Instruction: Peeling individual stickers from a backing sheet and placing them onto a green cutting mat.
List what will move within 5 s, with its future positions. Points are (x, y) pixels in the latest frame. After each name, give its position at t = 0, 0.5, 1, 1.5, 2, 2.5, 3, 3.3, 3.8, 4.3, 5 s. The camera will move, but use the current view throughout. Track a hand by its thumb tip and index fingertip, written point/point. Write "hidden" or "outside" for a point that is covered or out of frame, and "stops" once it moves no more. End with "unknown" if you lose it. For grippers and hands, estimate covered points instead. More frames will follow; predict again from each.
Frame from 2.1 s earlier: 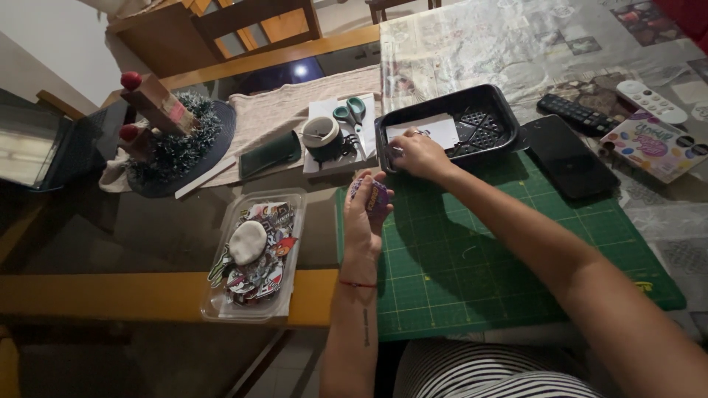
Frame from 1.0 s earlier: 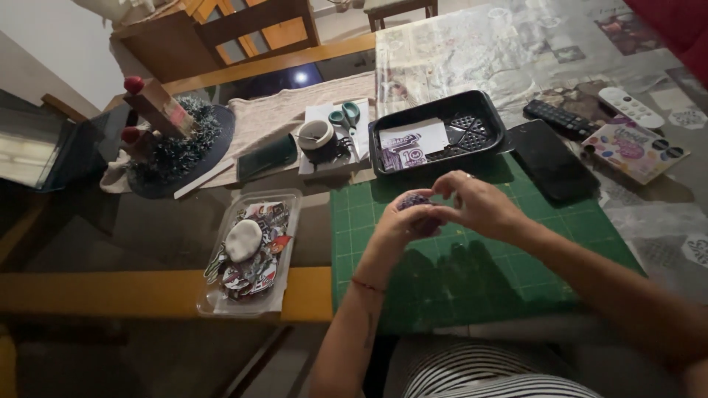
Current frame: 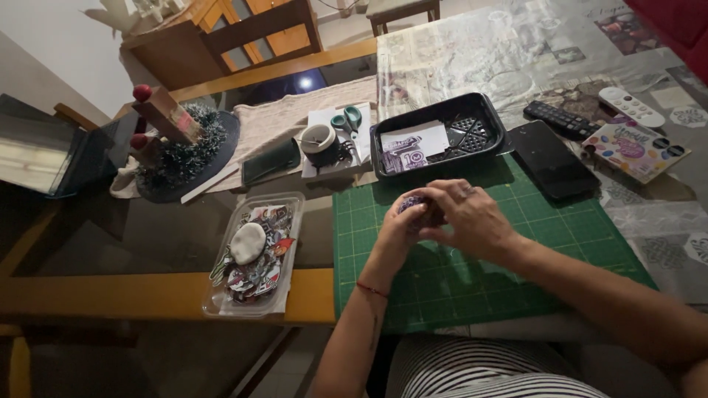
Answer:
stack of round purple-and-white stickers: (417, 209) hidden hidden hidden (417, 208) (423, 214) (445, 220) (438, 210) (429, 206) (424, 214) (417, 217)
left hand: (424, 204)/(423, 190) (439, 213)/(450, 204) (441, 213)/(452, 208) (436, 222)/(434, 186) (431, 211)/(422, 181) (424, 226)/(426, 191) (434, 216)/(441, 185) (433, 229)/(424, 177) (430, 201)/(418, 182) (435, 200)/(436, 180) (430, 210)/(429, 192)
right hand: (423, 235)/(421, 191) (420, 249)/(410, 212) (420, 237)/(417, 215) (415, 245)/(404, 207) (430, 227)/(421, 191) (436, 211)/(432, 194) (433, 211)/(426, 196) (437, 209)/(433, 182) (430, 213)/(426, 184) (425, 214)/(421, 193) (437, 206)/(439, 198)

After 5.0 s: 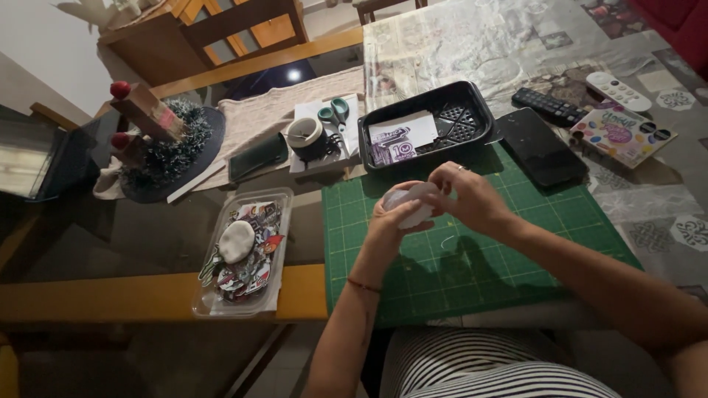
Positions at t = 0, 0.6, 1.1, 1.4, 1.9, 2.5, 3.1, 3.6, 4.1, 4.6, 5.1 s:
white scalloped sticker: (423, 196) (424, 193) (430, 184) (443, 184) (448, 210) (448, 210) hidden hidden hidden hidden hidden
white scalloped sticker: hidden hidden hidden hidden hidden hidden hidden (430, 199) (447, 205) hidden hidden
left hand: (420, 201)/(418, 182) (417, 199)/(416, 184) (417, 200)/(414, 182) (411, 199)/(409, 181) (417, 202)/(413, 187) (404, 190)/(404, 183) (427, 209)/(423, 189) (427, 206)/(419, 191) (413, 200)/(411, 188) (424, 200)/(423, 195) (428, 210)/(429, 194)
right hand: (427, 196)/(428, 188) (433, 185)/(431, 190) (437, 179)/(435, 172) (446, 184)/(444, 179) (437, 194)/(440, 183) (449, 184)/(447, 186) (425, 204)/(428, 193) (433, 193)/(434, 193) (451, 201)/(452, 201) (422, 219)/(425, 195) (425, 205)/(429, 193)

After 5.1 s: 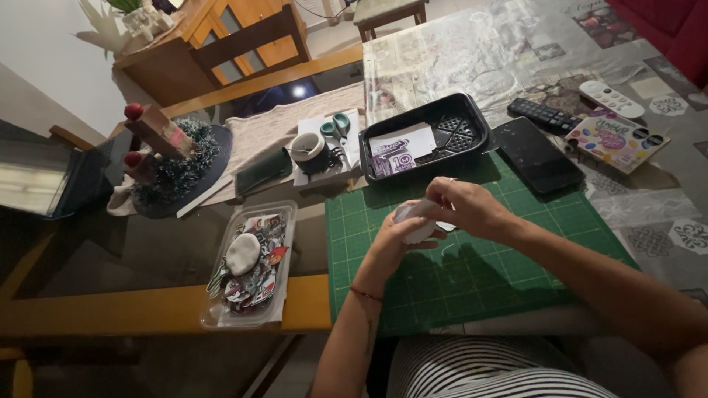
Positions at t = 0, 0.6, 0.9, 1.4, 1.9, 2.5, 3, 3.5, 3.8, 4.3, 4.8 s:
stack of round purple-and-white stickers: (414, 221) (403, 217) (414, 223) (417, 223) (413, 222) (407, 221) (399, 215) (407, 217) (410, 222) (404, 219) (405, 216)
white scalloped sticker: (427, 210) (451, 216) (453, 221) (453, 221) (453, 221) (453, 221) hidden hidden hidden hidden hidden
white scalloped sticker: hidden hidden hidden hidden (429, 211) (433, 199) (448, 202) (452, 218) (452, 218) (452, 218) hidden
white scalloped sticker: hidden hidden hidden hidden hidden hidden hidden hidden (424, 208) (436, 194) (458, 218)
left hand: (429, 218)/(429, 204) (416, 211)/(413, 200) (433, 218)/(429, 210) (431, 222)/(429, 208) (428, 219)/(425, 205) (422, 213)/(417, 203) (407, 204)/(406, 195) (422, 213)/(417, 200) (428, 216)/(422, 203) (417, 211)/(415, 200) (417, 212)/(415, 198)
right hand: (426, 214)/(430, 202) (449, 213)/(445, 204) (426, 215)/(429, 208) (430, 207)/(431, 203) (432, 201)/(431, 202) (435, 191)/(437, 191) (445, 196)/(452, 196) (434, 196)/(436, 191) (431, 209)/(434, 204) (446, 192)/(445, 197) (452, 204)/(461, 188)

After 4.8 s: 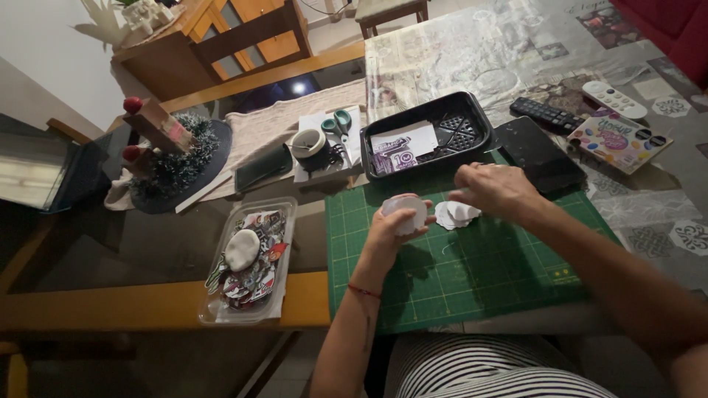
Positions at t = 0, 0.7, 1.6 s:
white scalloped sticker: hidden (420, 213) (454, 215)
right hand: (451, 202)/(461, 186) (426, 210)/(427, 207) (447, 210)/(446, 191)

